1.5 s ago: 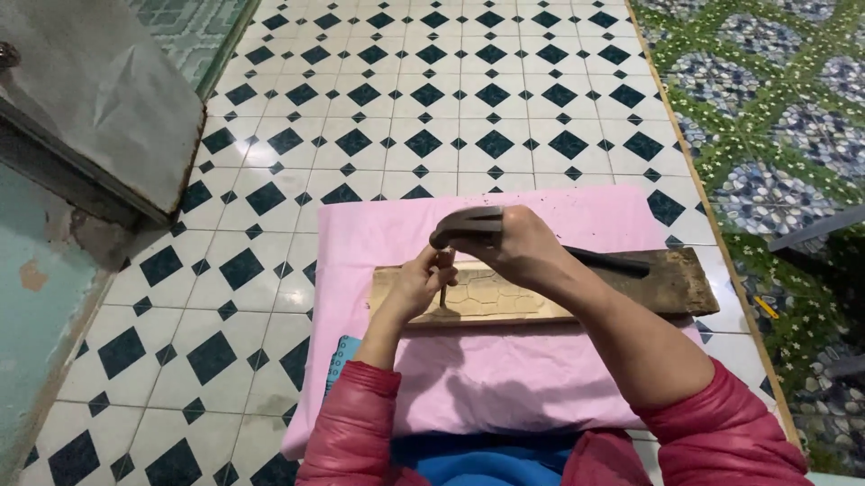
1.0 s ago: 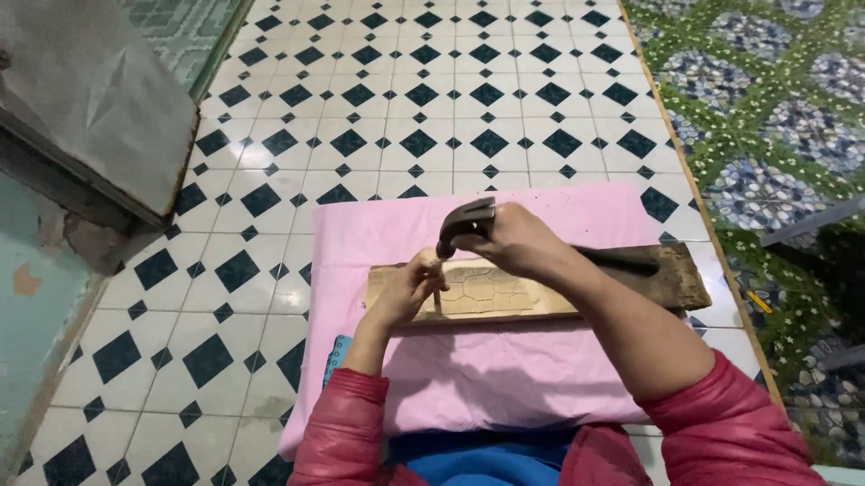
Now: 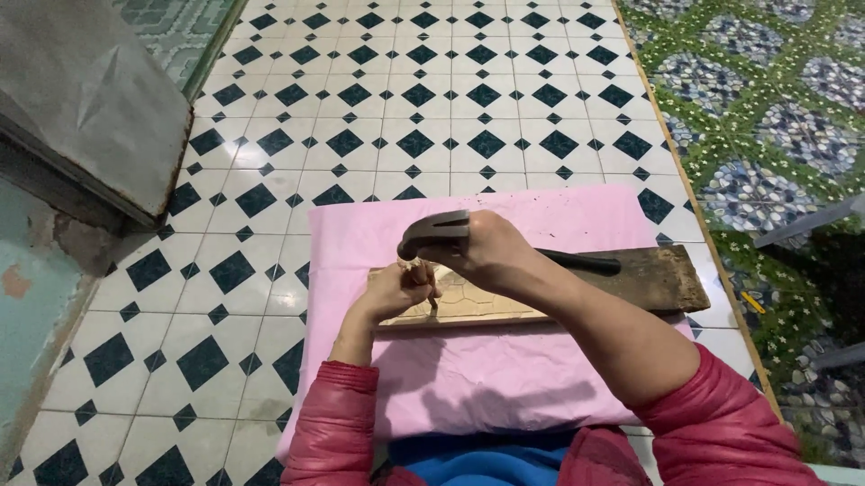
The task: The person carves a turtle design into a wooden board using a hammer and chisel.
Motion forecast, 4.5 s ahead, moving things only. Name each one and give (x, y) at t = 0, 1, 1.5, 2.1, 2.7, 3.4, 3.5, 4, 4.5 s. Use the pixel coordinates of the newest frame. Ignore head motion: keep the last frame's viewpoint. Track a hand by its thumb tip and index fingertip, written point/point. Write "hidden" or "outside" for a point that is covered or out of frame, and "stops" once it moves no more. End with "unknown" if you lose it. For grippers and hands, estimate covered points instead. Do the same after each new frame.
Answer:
claw hammer with black handle: (443, 232) (454, 242) (466, 242) (489, 241) (503, 236) (503, 233) (504, 234) (502, 236) (495, 241)
wooden-handled chisel: (420, 279) (421, 278) (435, 278) (427, 273) (445, 275) stops
left hand: (431, 298)/(422, 295) (433, 295)/(430, 291) (443, 296)/(440, 290) (437, 292)/(436, 283) (451, 295)/(447, 289) stops
right hand: (402, 249)/(413, 250) (433, 263)/(439, 256) (434, 262)/(441, 249) (455, 265)/(453, 253) (470, 258)/(468, 244) (466, 254)/(463, 240) (469, 258)/(464, 241) (469, 259)/(465, 243) (460, 263)/(460, 246)

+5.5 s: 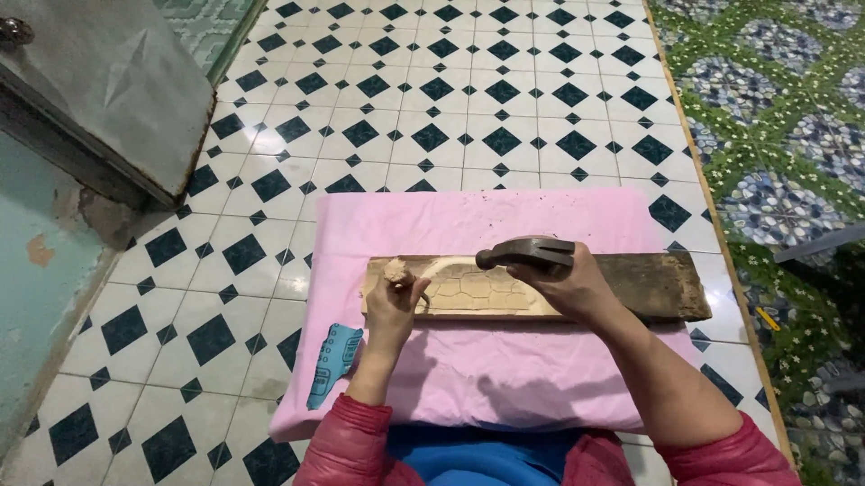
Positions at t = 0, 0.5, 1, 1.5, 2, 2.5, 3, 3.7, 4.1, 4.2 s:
claw hammer with black handle: (534, 252) (514, 250) (471, 249) (419, 248) (484, 256) (480, 267) (423, 286) (475, 299) (558, 335) (553, 352)
wooden-handled chisel: (404, 281) (400, 285) (415, 291) (418, 285) (397, 300) (404, 307) (414, 304) (407, 309) (403, 313) (390, 310)
left hand: (430, 281)/(411, 284) (429, 284)/(413, 289) (445, 290)/(431, 294) (442, 280)/(430, 287) (416, 300)/(415, 300) (427, 304)/(427, 311) (435, 309)/(426, 308) (425, 309)/(424, 300) (426, 309)/(425, 306) (411, 312)/(412, 303)
right hand: (507, 269)/(508, 253) (486, 272)/(482, 246) (442, 274)/(434, 244) (394, 270)/(401, 257) (458, 278)/(451, 263) (460, 296)/(449, 270) (435, 307)/(410, 269) (443, 317)/(435, 293) (533, 341)/(545, 368) (538, 365)/(531, 361)

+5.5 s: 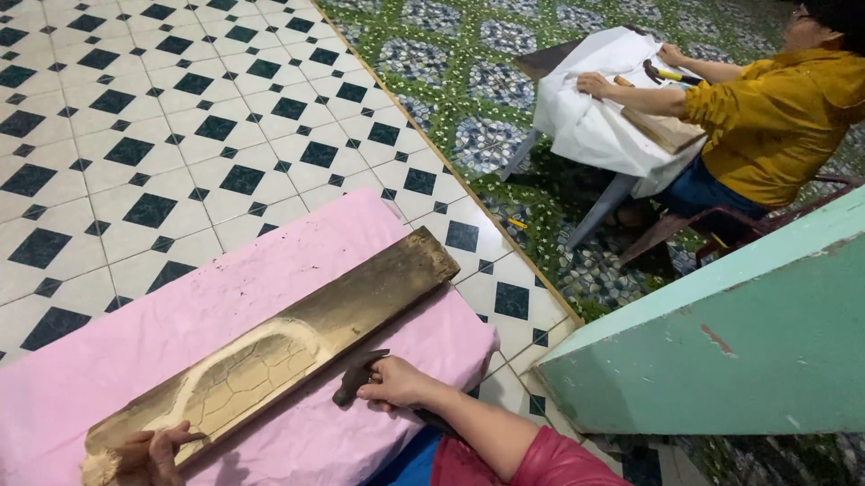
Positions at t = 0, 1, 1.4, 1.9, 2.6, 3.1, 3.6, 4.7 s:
claw hammer with black handle: (362, 371) (366, 372) (309, 376) (163, 429) (247, 374) (227, 388) (179, 403) (373, 351)
wooden-handled chisel: (139, 455) (143, 455) (182, 430) (198, 432) (184, 432) (186, 429) (201, 419) (165, 435)
left hand: (152, 433)/(153, 439) (172, 432)/(172, 437) (211, 414)/(201, 410) (223, 421)/(223, 418) (217, 414)/(201, 420) (216, 415)/(201, 415) (229, 411)/(220, 417) (183, 411)/(180, 413)
right hand: (365, 396)/(360, 393) (371, 396)/(368, 392) (293, 408)/(288, 398) (126, 485)/(88, 458) (222, 423)/(199, 394) (200, 446)/(174, 416) (154, 453)/(116, 442) (356, 367)/(377, 383)

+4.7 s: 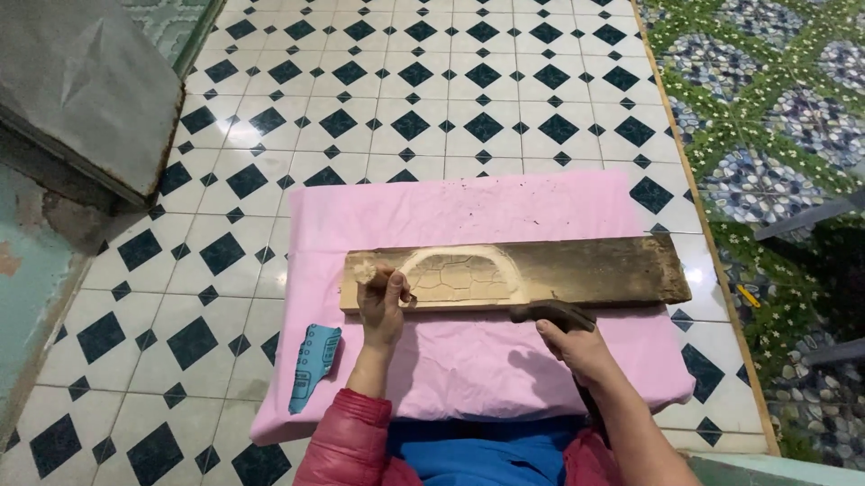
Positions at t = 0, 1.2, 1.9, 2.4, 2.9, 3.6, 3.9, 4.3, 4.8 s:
claw hammer with black handle: (557, 316) (557, 322) (536, 310) (541, 297) (411, 286) (414, 292) (413, 298) (415, 299) (461, 291)
wooden-handled chisel: (381, 281) (472, 308) (450, 301) (396, 283) (384, 300) (392, 304) (395, 300) (399, 295) (404, 289)
left hand: (399, 272)/(395, 272) (488, 306)/(477, 305) (464, 297)/(461, 294) (421, 277)/(406, 287) (391, 294)/(403, 301) (409, 310)/(407, 298) (420, 301)/(416, 301) (420, 303)/(416, 300) (428, 292)/(424, 289)
right hand: (534, 320)/(547, 344) (525, 338)/(521, 298) (497, 319)/(496, 281) (499, 307)/(501, 276) (382, 318)/(363, 272) (382, 315)/(362, 271) (380, 321)/(363, 276) (397, 314)/(372, 291) (424, 319)/(420, 293)

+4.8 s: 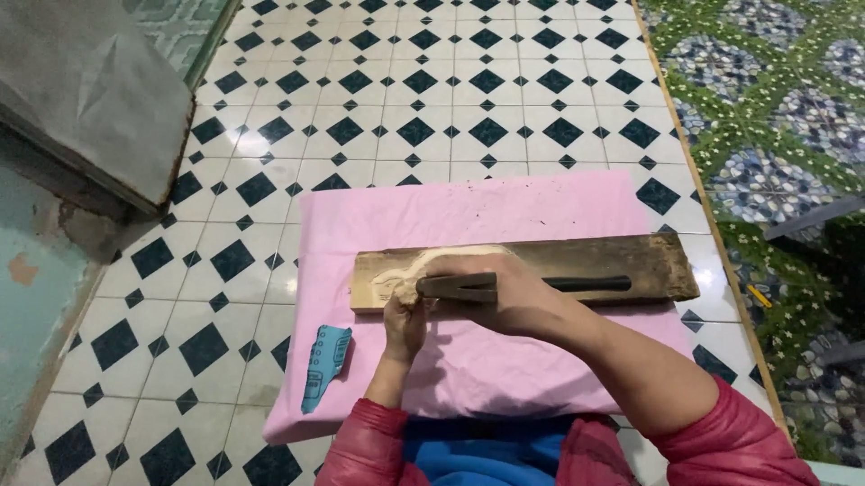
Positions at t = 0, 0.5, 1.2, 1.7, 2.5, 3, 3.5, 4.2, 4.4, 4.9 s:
claw hammer with black handle: (464, 288) (447, 297) (487, 289) (539, 321) (533, 312) (525, 299) (418, 216) (449, 216) (430, 213) (456, 221)
wooden-handled chisel: (408, 293) (407, 303) (379, 298) (386, 274) (418, 254) (417, 252) (424, 260) (418, 255) (425, 258) (425, 255)
left hand: (431, 295)/(427, 293) (430, 299)/(428, 301) (394, 295)/(395, 279) (372, 270)/(392, 253) (403, 250)/(434, 250) (404, 252)/(432, 250) (416, 257)/(435, 269) (406, 257)/(431, 258) (416, 260)/(435, 271) (418, 261)/(438, 263)
right hand: (429, 315)/(424, 291) (424, 312)/(409, 285) (452, 312)/(440, 274) (515, 333)/(518, 305) (510, 323)/(509, 290) (498, 312)/(495, 279) (392, 227)/(396, 221) (416, 234)/(425, 232) (390, 229)/(400, 225) (428, 234)/(436, 243)

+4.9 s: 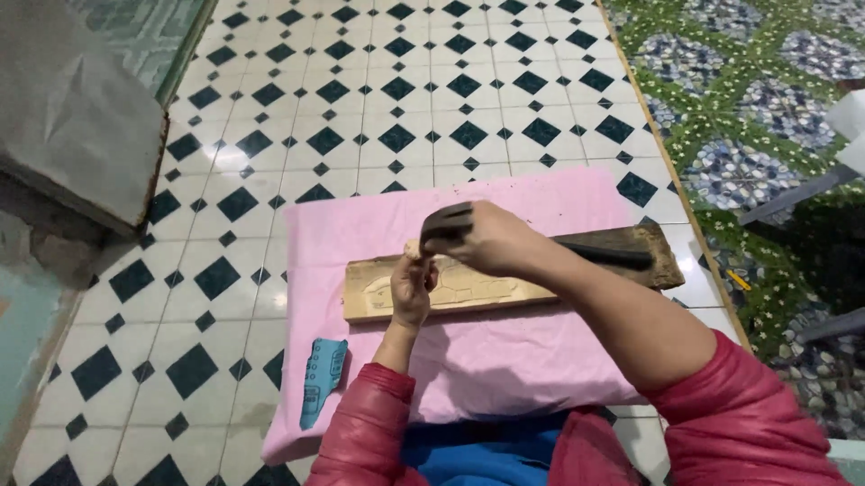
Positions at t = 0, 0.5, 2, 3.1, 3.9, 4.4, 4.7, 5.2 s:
claw hammer with black handle: (450, 224) (450, 220) (450, 216) (463, 218) (475, 212) (464, 244) (468, 240) (461, 234)
wooden-handled chisel: (418, 259) (418, 256) (435, 256) (419, 254) (435, 261) (435, 275) (440, 274) (425, 272)
left hand: (412, 266)/(432, 267) (412, 263)/(432, 261) (431, 262)/(446, 261) (419, 263)/(433, 270) (435, 263)/(441, 275) (431, 274)/(441, 286) (434, 262)/(449, 275) (420, 269)/(431, 277)
right hand: (422, 240)/(430, 248) (415, 245)/(428, 240) (421, 233)/(442, 235) (422, 238)/(463, 250) (440, 228)/(467, 241) (429, 263)/(449, 253) (442, 257)/(463, 256) (424, 250)/(443, 246)

